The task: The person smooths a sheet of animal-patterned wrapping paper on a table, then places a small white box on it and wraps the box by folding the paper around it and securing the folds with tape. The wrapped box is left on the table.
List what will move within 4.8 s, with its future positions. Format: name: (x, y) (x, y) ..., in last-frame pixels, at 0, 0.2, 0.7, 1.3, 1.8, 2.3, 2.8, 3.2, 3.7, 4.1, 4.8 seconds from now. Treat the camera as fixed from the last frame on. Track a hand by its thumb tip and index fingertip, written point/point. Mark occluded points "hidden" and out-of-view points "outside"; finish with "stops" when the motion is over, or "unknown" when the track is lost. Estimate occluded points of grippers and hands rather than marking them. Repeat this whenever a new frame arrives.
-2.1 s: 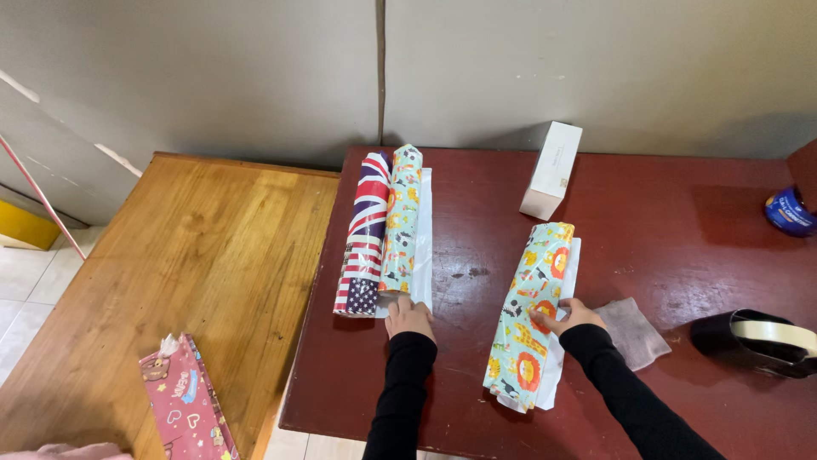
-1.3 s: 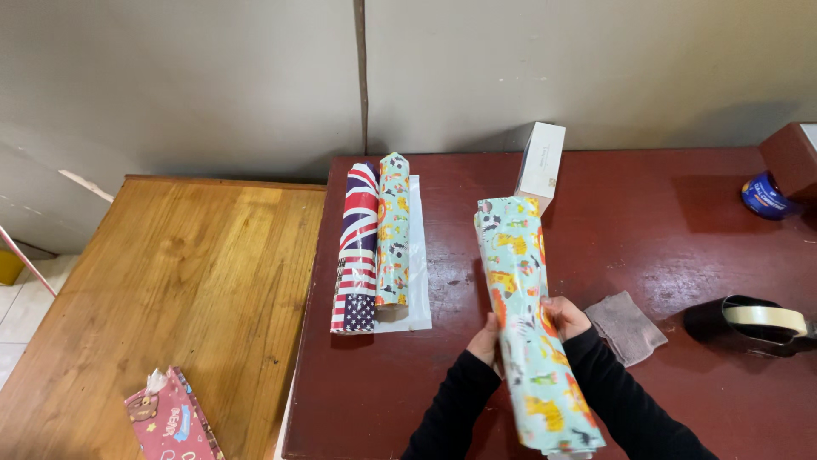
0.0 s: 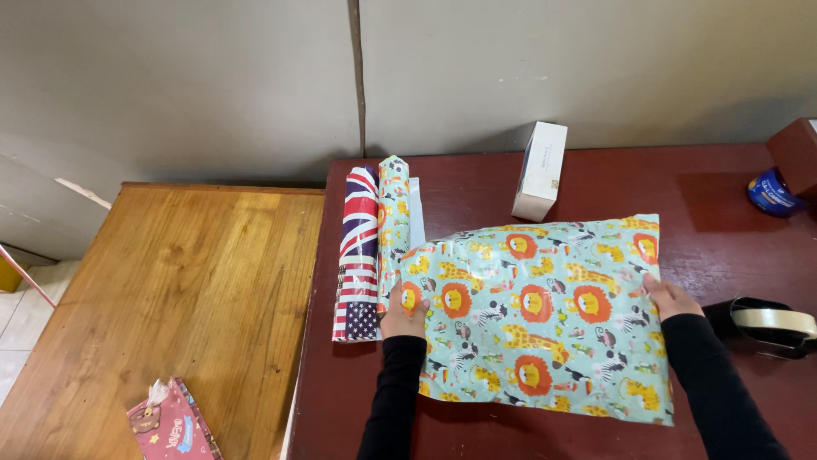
animal-patterned wrapping paper sheet: (536, 317) (522, 307) (511, 315) (508, 317) (550, 306) (559, 305) (559, 305) (559, 305) (559, 305) (559, 305) (555, 313)
grey cloth: (639, 335) (639, 335) (638, 315) (653, 314) (662, 278) (540, 321) (520, 324) (522, 337) (520, 337) (523, 340) (525, 342)
black tape dispenser: (763, 328) (763, 328) (763, 328) (763, 328) (763, 328) (763, 328) (763, 328) (763, 328) (759, 329) (787, 340) (787, 340)
left hand: (427, 302)/(400, 278) (414, 302)/(389, 278) (411, 304)/(384, 283) (404, 298)/(378, 278) (431, 322)/(437, 288) (491, 351)/(485, 310) (486, 360)/(477, 316) (502, 357)/(493, 317) (536, 367)/(519, 319) (535, 357)/(520, 324) (532, 354)/(522, 325)
right hand: (647, 278)/(647, 285) (633, 303)/(644, 277) (623, 307)/(638, 318) (626, 306)/(611, 301) (654, 302)/(689, 257) (528, 343)/(542, 311) (511, 342)/(525, 308) (681, 319)/(697, 273) (736, 317)/(762, 283) (688, 289)/(709, 264) (683, 278)/(652, 285)

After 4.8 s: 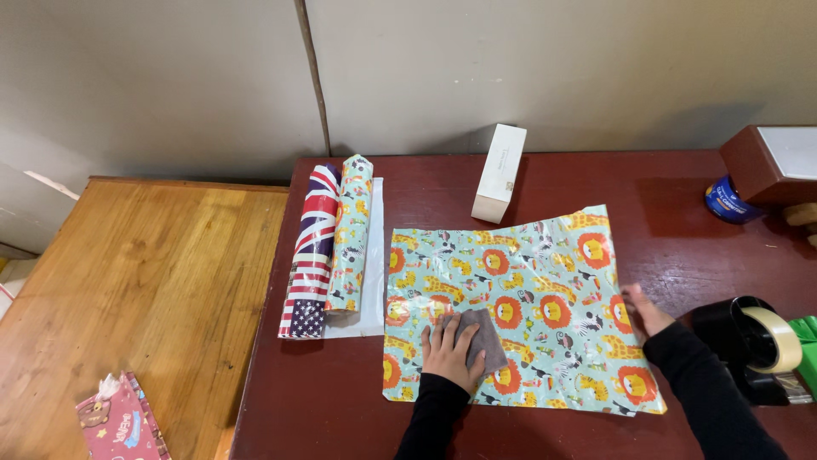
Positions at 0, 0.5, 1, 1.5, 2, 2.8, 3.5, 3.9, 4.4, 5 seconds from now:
animal-patterned wrapping paper sheet: (511, 313) (529, 316) (528, 316) (549, 322) (562, 317) stops
grey cloth: (475, 341) (477, 344) (474, 344) (496, 350) (633, 329) (622, 330) (632, 353) (431, 362) (626, 352) (572, 342)
left hand: (482, 354)/(473, 324) (482, 355)/(474, 320) (482, 355)/(473, 322) (488, 372)/(473, 316) (461, 397)/(444, 334) (433, 408)/(428, 338) (428, 407)/(415, 331) (424, 398)/(415, 329) (428, 406)/(414, 332) (426, 405)/(413, 330)
right hand: (633, 280)/(609, 287) (651, 302)/(664, 275) (588, 332)/(608, 300) (495, 351)/(497, 318) (608, 314)/(624, 289) (596, 319)/(625, 295) (594, 344)/(629, 320) (416, 382)/(416, 346) (601, 336)/(627, 317) (549, 344)/(564, 319)

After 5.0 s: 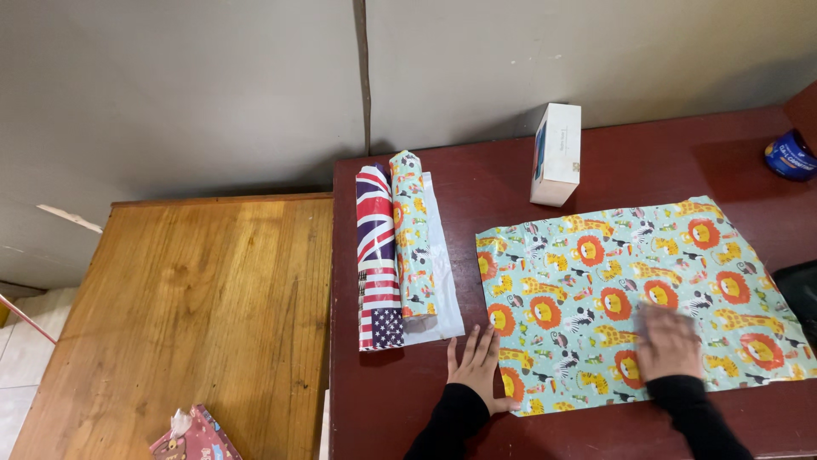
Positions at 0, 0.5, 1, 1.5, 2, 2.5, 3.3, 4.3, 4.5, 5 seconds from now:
grey cloth: (664, 330) (562, 343) (747, 311) (538, 338) (720, 286) (531, 298) (500, 272) (527, 246) (632, 243) (537, 311)
left hand: (518, 410)/(492, 333) (526, 377)/(498, 338) (528, 377)/(505, 333) (528, 372)/(509, 333) (531, 370)/(512, 328) (535, 367)/(511, 325) stops
right hand: (638, 334)/(650, 306) (554, 366)/(542, 332) (722, 313)/(739, 286) (543, 363)/(530, 326) (705, 292)/(705, 262) (534, 322)/(522, 289) (503, 294)/(493, 261) (523, 269)/(520, 233) (620, 257)/(628, 226) (537, 329)/(527, 296)

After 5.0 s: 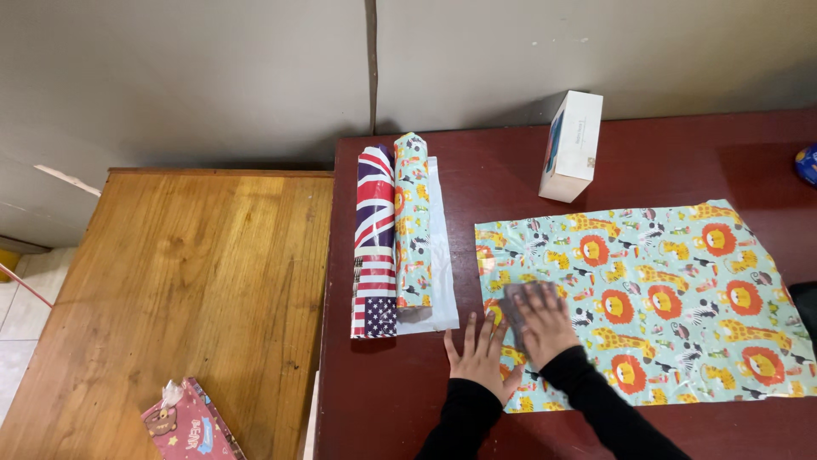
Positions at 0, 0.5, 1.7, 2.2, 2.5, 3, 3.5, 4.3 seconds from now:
grey cloth: (530, 310) (734, 314) (559, 266) (701, 226) (587, 237) (713, 227) (560, 252) (619, 278)
left hand: (520, 367)/(498, 321) (511, 367)/(491, 322) (521, 294)/(490, 264) (521, 292)/(489, 256) stops
right hand: (528, 329)/(521, 294) (711, 319)/(729, 289) (561, 296)/(554, 267) (664, 243)/(691, 216) (569, 270)/(577, 233) (683, 246)/(707, 216) (556, 288)/(557, 249) (603, 312)/(613, 273)

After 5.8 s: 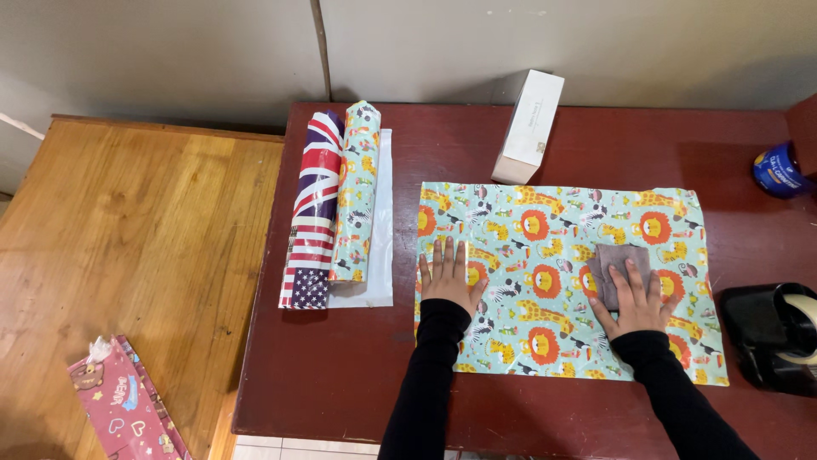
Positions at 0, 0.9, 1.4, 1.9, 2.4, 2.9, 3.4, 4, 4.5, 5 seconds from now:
grey cloth: (624, 275) (656, 299) (694, 327) (618, 251) (573, 214) (598, 259) (688, 322) (485, 319) (451, 308) (444, 324)
left hand: (484, 278)/(459, 242) (474, 278)/(456, 242) (471, 280)/(446, 246) (470, 282)/(446, 247) (471, 280)/(447, 245) (468, 278)/(443, 243) (453, 280)/(410, 245) (459, 291)/(414, 264) (456, 297)/(414, 277) (441, 291)/(419, 278)
right hand: (593, 304)/(614, 269) (627, 318)/(655, 292) (650, 339)/(691, 317) (595, 274)/(614, 242) (566, 238)/(571, 211) (567, 288)/(591, 255) (639, 333)/(689, 315) (452, 375)/(480, 311) (428, 375)/(454, 312) (438, 356)/(437, 338)

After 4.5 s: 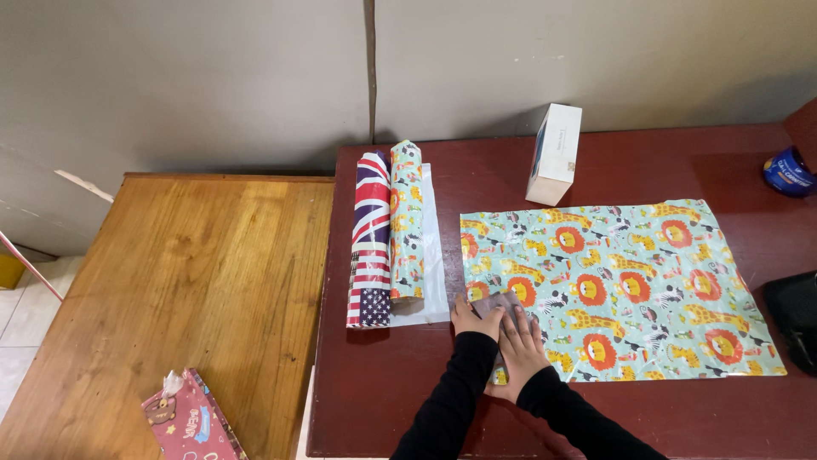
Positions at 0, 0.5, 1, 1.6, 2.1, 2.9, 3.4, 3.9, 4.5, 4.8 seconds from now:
animal-patterned wrapping paper sheet: (610, 287) (611, 290) (613, 307) (576, 276) (565, 233) (590, 276) (605, 303) (609, 296) stops
grey cloth: (498, 319) (492, 336) (496, 306) (545, 218) (644, 184) (773, 295) (605, 291) (603, 306) (532, 326) (647, 313)
left hand: (500, 309)/(456, 295) (484, 306)/(459, 297) (492, 293)/(454, 281) (564, 368)/(544, 319) (501, 334)/(485, 291) (475, 357)/(486, 348) (508, 403)/(499, 370) (513, 366)/(510, 315) (496, 386)/(480, 310) (496, 381)/(474, 312)
right hand: (483, 387)/(501, 323) (489, 369)/(487, 350) (486, 339)/(501, 293) (534, 241)/(524, 242) (622, 195)/(602, 197) (745, 293)/(745, 280) (614, 314)/(606, 281) (571, 330)/(596, 299) (525, 347)/(528, 314) (623, 323)/(644, 292)

